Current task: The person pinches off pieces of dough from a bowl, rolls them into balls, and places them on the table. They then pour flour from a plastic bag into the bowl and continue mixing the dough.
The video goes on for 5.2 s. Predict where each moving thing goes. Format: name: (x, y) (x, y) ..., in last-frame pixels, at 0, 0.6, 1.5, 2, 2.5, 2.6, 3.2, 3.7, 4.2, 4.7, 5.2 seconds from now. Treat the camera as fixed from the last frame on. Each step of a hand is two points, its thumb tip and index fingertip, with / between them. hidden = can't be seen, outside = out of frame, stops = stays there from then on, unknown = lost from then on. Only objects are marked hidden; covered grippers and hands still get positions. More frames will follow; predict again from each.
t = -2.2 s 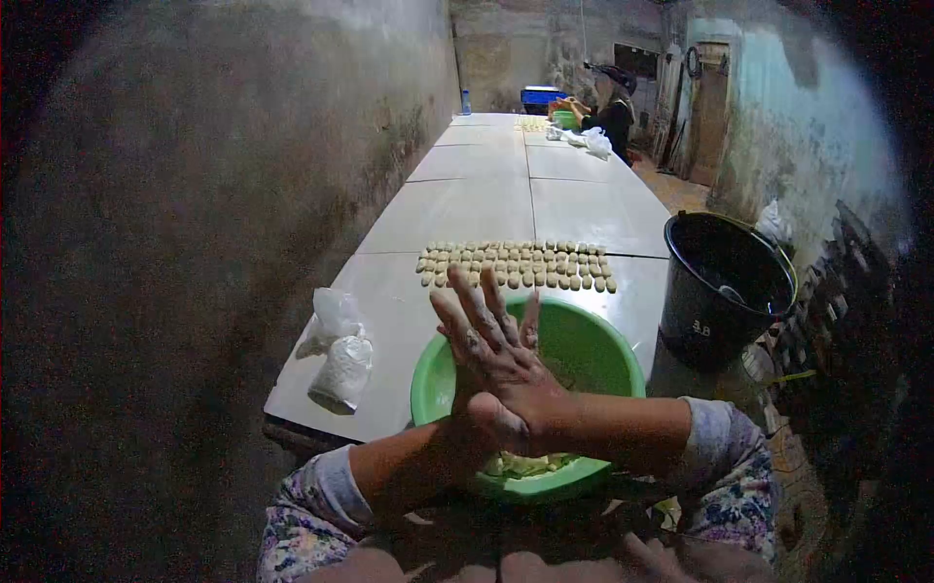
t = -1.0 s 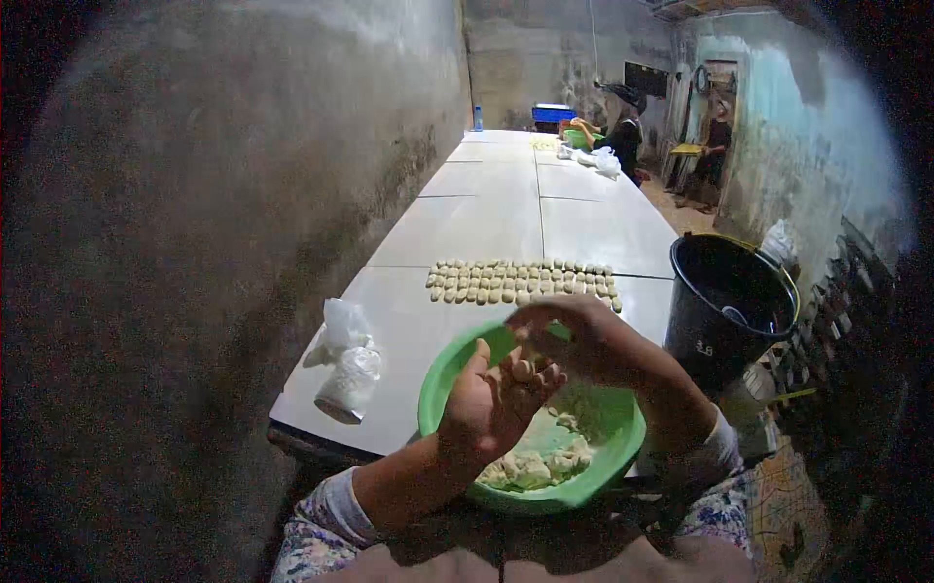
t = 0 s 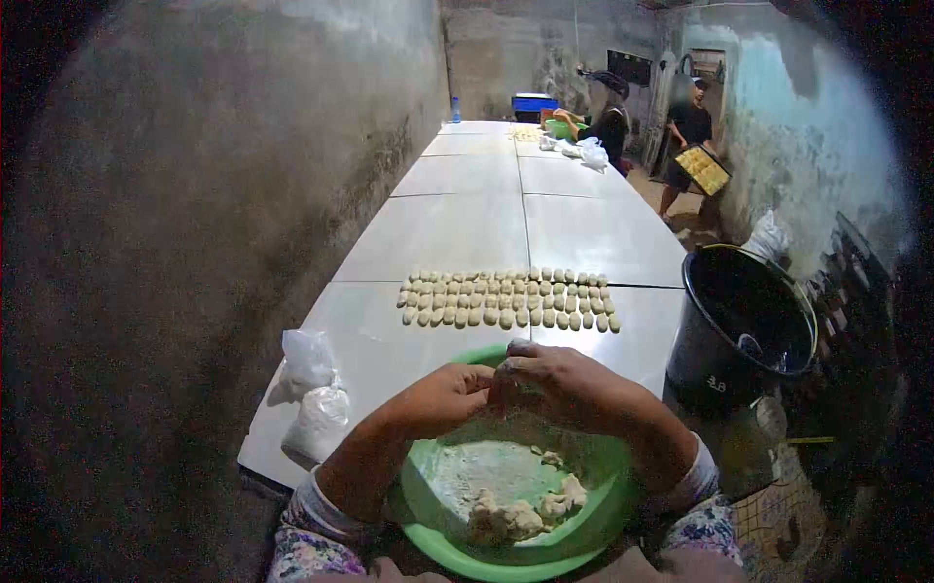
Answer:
small oval dough ball: hidden hidden hidden (503, 373) (505, 372) (501, 371) (498, 363) (496, 364) (494, 360) (492, 355) (490, 350)
left hand: (505, 387)/(509, 397) (499, 383)/(502, 397) (495, 364)/(506, 391) (508, 373)/(514, 382) (492, 361)/(498, 386) (497, 369)/(501, 392) (500, 369)/(516, 380) (505, 368)/(506, 384) (503, 369)/(508, 384) (488, 364)/(507, 379) (490, 362)/(501, 363)
right hand: (515, 389)/(505, 382) (511, 391)/(502, 378) (512, 373)/(506, 369) (511, 372)/(509, 358) (506, 368)/(505, 363) (508, 373)/(501, 361) (511, 375)/(504, 358) (506, 364)/(507, 361) (506, 367)/(507, 361) (509, 382)/(498, 360) (508, 381)/(489, 329)

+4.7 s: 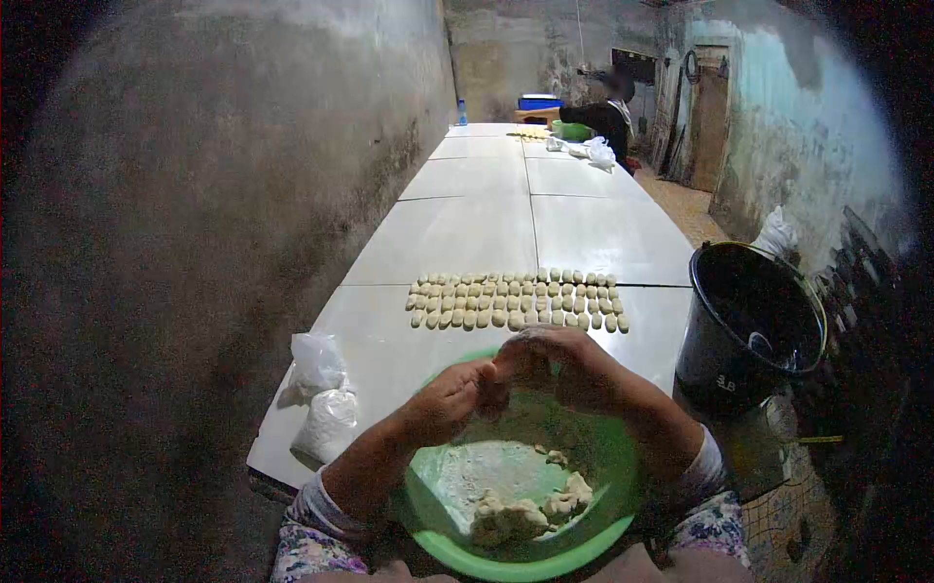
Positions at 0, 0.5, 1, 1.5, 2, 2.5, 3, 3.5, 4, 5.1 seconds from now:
small oval dough ball: (498, 358) (496, 353) (402, 310) (406, 317) (411, 327) stops
large lump of dough: (508, 519) (508, 519) (508, 519) (508, 519) (508, 519) (551, 477) (548, 470) (530, 485) (545, 524) (579, 568)
left hand: (494, 366)/(514, 381) (495, 365)/(507, 365) (404, 301)/(400, 300) (404, 310)/(395, 306) (521, 481)/(530, 456) (532, 469)/(533, 455) (513, 447)/(504, 418) (519, 462)/(511, 428) (521, 477)/(517, 436) (540, 500)/(523, 500)
right hand: (515, 384)/(504, 363) (513, 384)/(495, 332) (525, 375)/(513, 313) (529, 370)/(517, 321) (564, 393)/(554, 351) (566, 462)/(557, 413) (534, 446)/(533, 438) (523, 422)/(515, 408) (561, 418)/(546, 409) (554, 501)/(540, 493)

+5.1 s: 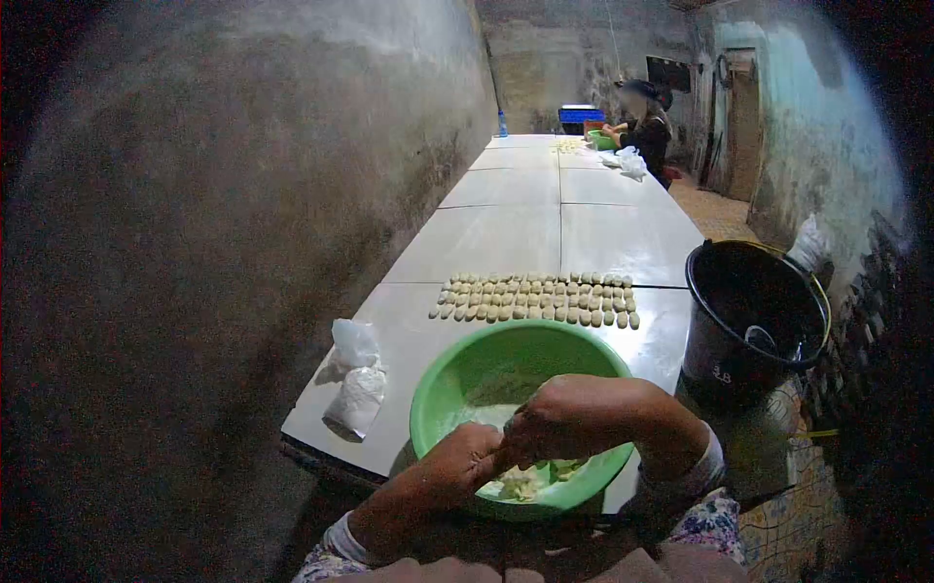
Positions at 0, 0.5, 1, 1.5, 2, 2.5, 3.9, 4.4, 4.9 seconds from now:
large lump of dough: (512, 477) (481, 498) stops
small oval dough ball: hidden hidden hidden (473, 449) (483, 447) (492, 445) hidden hidden hidden
left hand: (514, 447)/(509, 457) (491, 452)/(482, 439) (475, 504)/(480, 488) (441, 401)/(500, 407) (452, 424)/(498, 414) (480, 440)/(503, 425) (488, 440)/(512, 446) (491, 459)/(512, 456) (500, 472)/(510, 490)
right hand: (530, 453)/(520, 446) (584, 369)/(573, 357) (512, 355)/(545, 358) (501, 455)/(471, 440) (491, 466)/(434, 403) (503, 432)/(478, 431) (503, 449)/(499, 437) (502, 451)/(488, 437) (517, 478)/(506, 472)

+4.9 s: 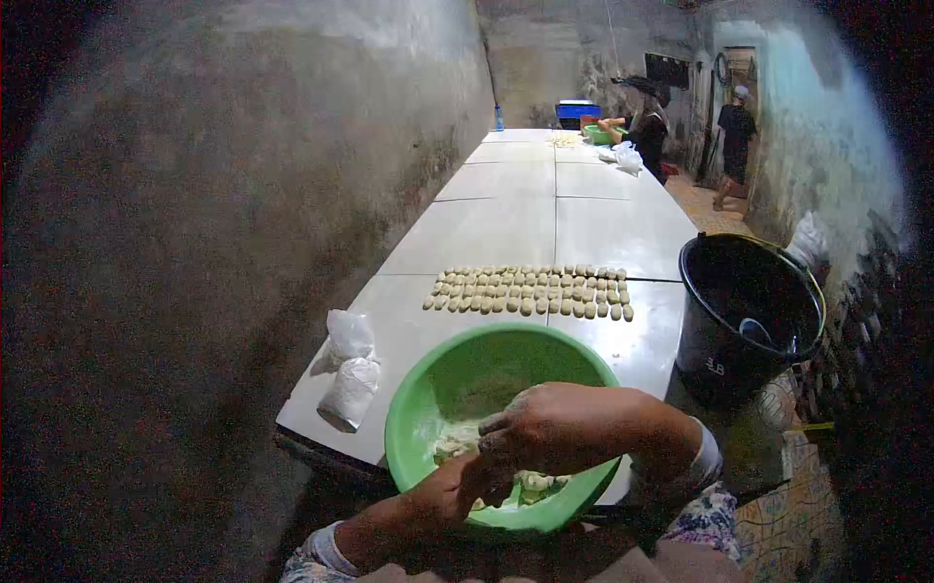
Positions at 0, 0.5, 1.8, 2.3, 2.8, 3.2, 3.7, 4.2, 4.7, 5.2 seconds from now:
left hand: (492, 459)/(502, 478) (435, 428)/(443, 453) (488, 439)/(511, 449) (486, 442)/(505, 445) (428, 397)/(475, 383) (391, 360)/(442, 294) (416, 330)/(493, 299) (420, 334)/(495, 307) (406, 333)/(488, 316) (446, 291)/(521, 291)
right hand: (508, 465)/(497, 459) (539, 440)/(533, 430) (510, 425)/(496, 422) (509, 444)/(500, 448) (481, 446)/(460, 403) (406, 397)/(405, 296) (462, 323)/(468, 256) (455, 317)/(469, 268) (483, 398)/(457, 360) (497, 352)/(475, 332)

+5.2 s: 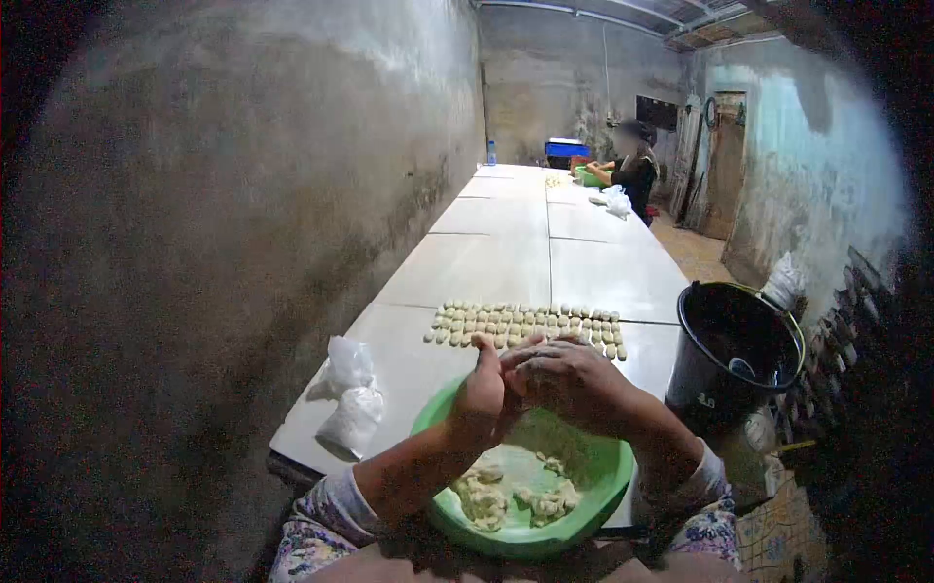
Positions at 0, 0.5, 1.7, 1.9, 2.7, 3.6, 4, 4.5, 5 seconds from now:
left hand: (478, 330)/(548, 333) (520, 322)/(544, 339) (533, 331)/(544, 354) (534, 345)/(538, 361) (521, 331)/(536, 371) (538, 350)/(532, 369) (529, 337)/(541, 374) (533, 341)/(535, 370) (529, 336)/(536, 363)
right hand: (532, 389)/(512, 371) (541, 343)/(534, 313) (546, 334)/(540, 332) (543, 334)/(543, 338) (533, 353)/(534, 342) (541, 335)/(541, 349) (542, 337)/(536, 354) (547, 322)/(546, 345) (538, 337)/(537, 350)

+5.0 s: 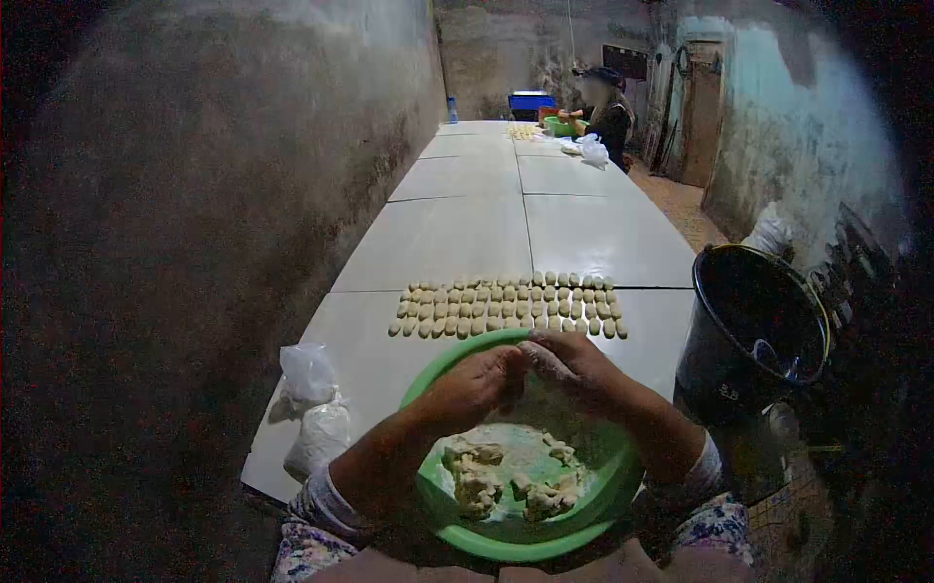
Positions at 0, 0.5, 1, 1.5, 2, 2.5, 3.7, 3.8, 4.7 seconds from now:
small oval dough ball: (527, 348) (527, 345) (518, 339) (510, 332) (511, 329) (516, 349) (528, 345) (529, 345) (435, 313)
left hand: (515, 346)/(527, 376) (509, 341)/(523, 368) (524, 344)/(536, 350) (517, 343)/(516, 332) (511, 332)/(523, 340) (509, 343)/(529, 350) (516, 342)/(524, 364) (517, 342)/(524, 358) (452, 310)/(450, 311)
right hand: (527, 344)/(525, 355) (524, 359)/(518, 333) (525, 358)/(513, 333) (530, 353)/(512, 326) (525, 349)/(518, 306) (529, 362)/(507, 330) (527, 353)/(519, 338) (529, 345)/(520, 334) (576, 304)/(566, 279)

